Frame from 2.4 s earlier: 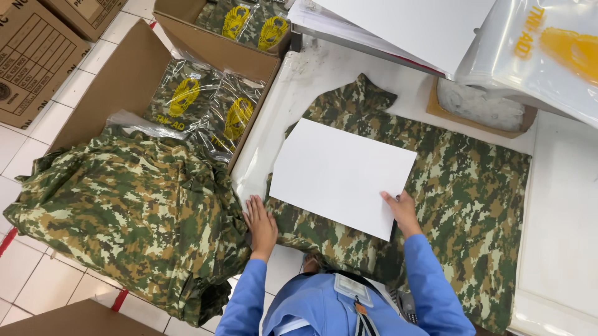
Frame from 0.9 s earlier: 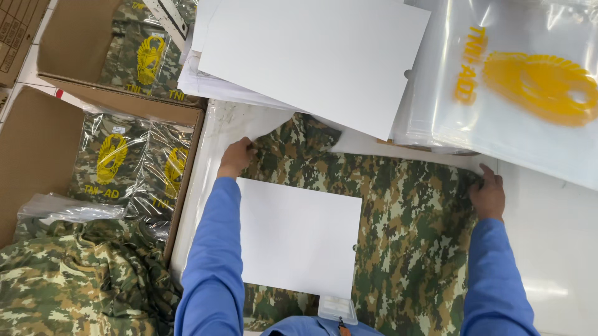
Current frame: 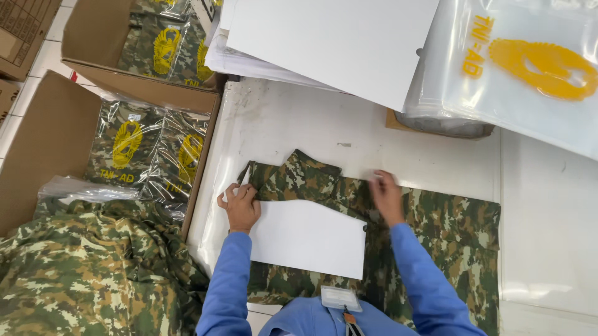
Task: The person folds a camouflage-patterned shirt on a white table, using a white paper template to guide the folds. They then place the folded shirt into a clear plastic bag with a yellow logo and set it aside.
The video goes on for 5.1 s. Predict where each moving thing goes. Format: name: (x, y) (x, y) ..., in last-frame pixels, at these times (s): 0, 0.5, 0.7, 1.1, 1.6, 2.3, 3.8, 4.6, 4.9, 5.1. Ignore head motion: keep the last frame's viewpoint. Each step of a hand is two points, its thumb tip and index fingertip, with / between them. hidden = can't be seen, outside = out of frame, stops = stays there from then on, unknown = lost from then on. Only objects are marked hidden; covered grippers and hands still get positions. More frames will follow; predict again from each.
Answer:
camouflage shirt: (369, 241) (369, 249) (367, 250) (361, 253) (361, 257) (367, 254) (368, 226) (363, 236) (368, 228) (365, 237)
left hand: (252, 201)/(256, 199) (261, 196)/(256, 203) (260, 205)/(255, 210) (286, 271)/(283, 256) (286, 273)/(284, 255) (297, 212)/(298, 214) outside/(245, 322) (279, 240)/(275, 223) (257, 243)/(243, 233) (254, 240)/(248, 235)
right hand: (379, 191)/(381, 178) (347, 263)/(340, 260) (407, 278)/(406, 269) (351, 202)/(352, 196) (355, 207)/(354, 208) outside outside (517, 273)/(516, 272) (455, 231)/(465, 220) (344, 196)/(342, 189)

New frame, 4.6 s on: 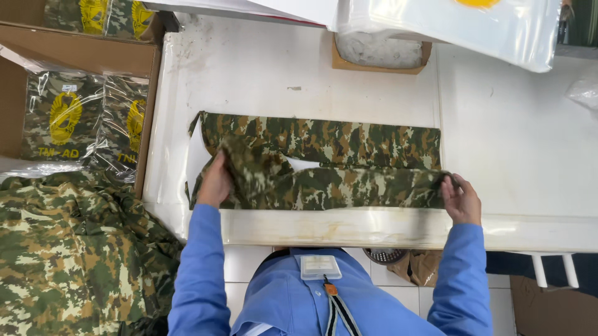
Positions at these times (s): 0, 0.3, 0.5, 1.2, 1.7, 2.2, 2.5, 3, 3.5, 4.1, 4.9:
camouflage shirt: (320, 170) (323, 161) (322, 169) (307, 163) (310, 161) (306, 158) (306, 158) (307, 158) (300, 159) (305, 161) (289, 162)
white paper template: (294, 164) (294, 164) (294, 164) (294, 164) (294, 164) (294, 164) (294, 164) (294, 164) (294, 164) (294, 164) (164, 153)
small clear plastic clip: hidden hidden hidden hidden hidden hidden hidden (314, 71) (211, 162) (209, 160) (188, 156)
left hand: (235, 177)/(230, 164) (217, 192)/(201, 184) (213, 189)/(207, 185) (214, 163)/(205, 158) (220, 166)/(215, 165) (212, 170)/(201, 167) (213, 169)/(203, 168) (217, 169)/(208, 169) (217, 172)/(208, 170) (216, 171)/(205, 169) (238, 168)/(238, 158)
right hand: (457, 184)/(457, 185) (401, 154)/(410, 143) (296, 132)/(295, 127) (240, 149)/(234, 143) (224, 160)/(228, 157) (331, 64)/(328, 58) (369, 59)/(373, 67) (309, 74)/(307, 66) (222, 161)/(216, 163) (218, 164)/(211, 163) (352, 183)/(356, 172)

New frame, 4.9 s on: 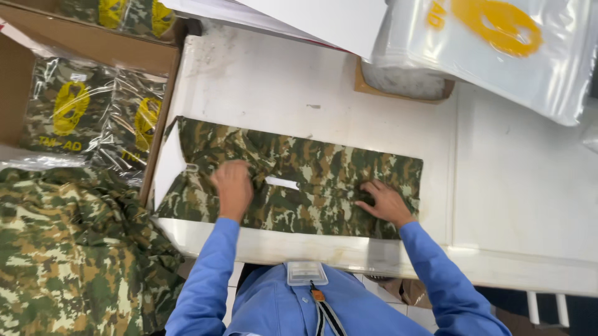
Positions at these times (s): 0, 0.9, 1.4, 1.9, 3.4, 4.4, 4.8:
camouflage shirt: (297, 181) (300, 182) (232, 182) (247, 198) (260, 110) (286, 161) (286, 161)
white paper template: (169, 165) (172, 163) (193, 148) (211, 135) (268, 137) hidden hidden
clear plastic bag with yellow logo: (493, 35) (493, 35) (493, 35) (493, 35) (493, 35) (493, 35) (535, 21)
left hand: (244, 183)/(245, 173) (300, 194)/(300, 192) (220, 228)/(222, 222) (207, 212)/(199, 208) (204, 161)/(205, 139) (298, 230)/(295, 218) (297, 230)/(295, 219)
right hand: (359, 208)/(363, 196) (422, 195)/(428, 194) (203, 157)/(208, 141) (294, 192)/(298, 194) (334, 132)/(335, 123) (434, 75)/(426, 49) (466, 39)/(473, 44)

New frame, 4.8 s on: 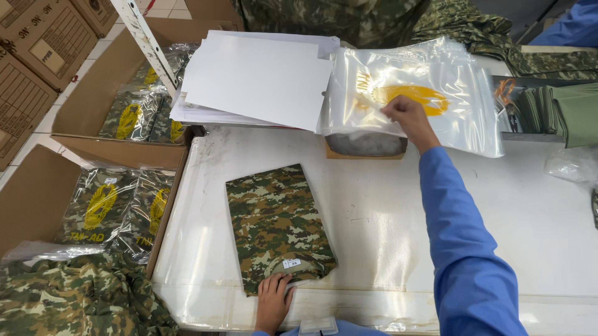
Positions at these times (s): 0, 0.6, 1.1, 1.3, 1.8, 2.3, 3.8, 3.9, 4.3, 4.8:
clear plastic bag with yellow logo: (416, 101) (346, 211) (288, 233) (289, 234) (282, 227) (271, 226) (232, 197) (233, 199) (230, 199) (227, 166)
left hand: (295, 293)/(291, 282) (295, 251)/(288, 236) (243, 217)/(209, 206) (293, 245)/(276, 225) (328, 268)/(321, 250) (287, 246)/(289, 256) (259, 223)/(251, 207) (265, 225)/(254, 208) (266, 228)/(257, 214) (209, 208)/(199, 199)
right hand: (386, 116)/(392, 119) (301, 262)/(299, 259) (348, 249)/(366, 242) (345, 246)/(352, 247) (330, 252)/(334, 253) (304, 254)/(304, 258) outside outside (272, 221)/(279, 189) (272, 159)/(278, 161)

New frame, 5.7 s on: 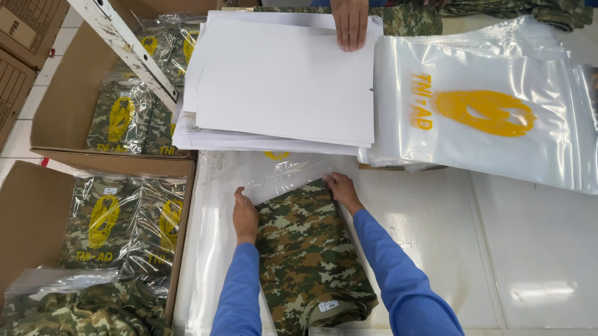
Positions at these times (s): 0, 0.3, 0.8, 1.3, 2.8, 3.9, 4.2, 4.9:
camouflage shirt: (310, 257) (313, 266) (312, 287) (315, 283) (292, 288) (336, 273) (236, 275) (137, 223)
clear plastic bag with yellow logo: (278, 168) (296, 170) (299, 176) (291, 185) (292, 294) (340, 267) (240, 263) (140, 215)
left hand: (247, 206)/(242, 195) (251, 215)/(248, 204) (255, 219)/(251, 205) (258, 243)/(256, 229) unknown
right hand: (327, 182)/(327, 186) (340, 219)/(338, 214) (260, 273)/(255, 273) (269, 251)/(266, 250) outside (360, 295)/(366, 287) (281, 287)/(291, 283) (169, 229)/(182, 212)

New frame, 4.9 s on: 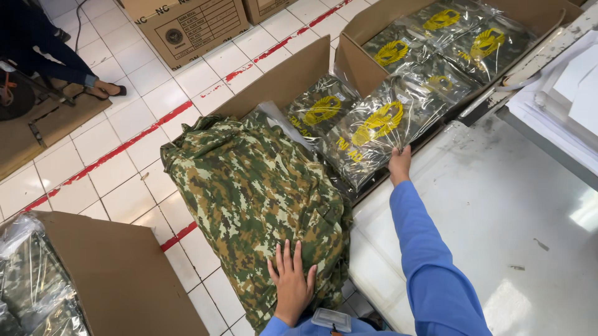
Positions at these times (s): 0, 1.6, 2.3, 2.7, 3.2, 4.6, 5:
camouflage shirt: (381, 131) (442, 269) hidden hidden hidden hidden hidden
clear plastic bag with yellow logo: (381, 127) (446, 268) hidden hidden hidden hidden hidden
camouflage shirt: (262, 201) (286, 267) outside outside (500, 322) (486, 318) (498, 322)
left hand: (317, 271)/(300, 248) outside outside outside (406, 279)/(388, 263) (477, 215)/(479, 199) (390, 270)/(387, 245)
right hand: (397, 152)/(411, 150) outside outside outside outside outside outside

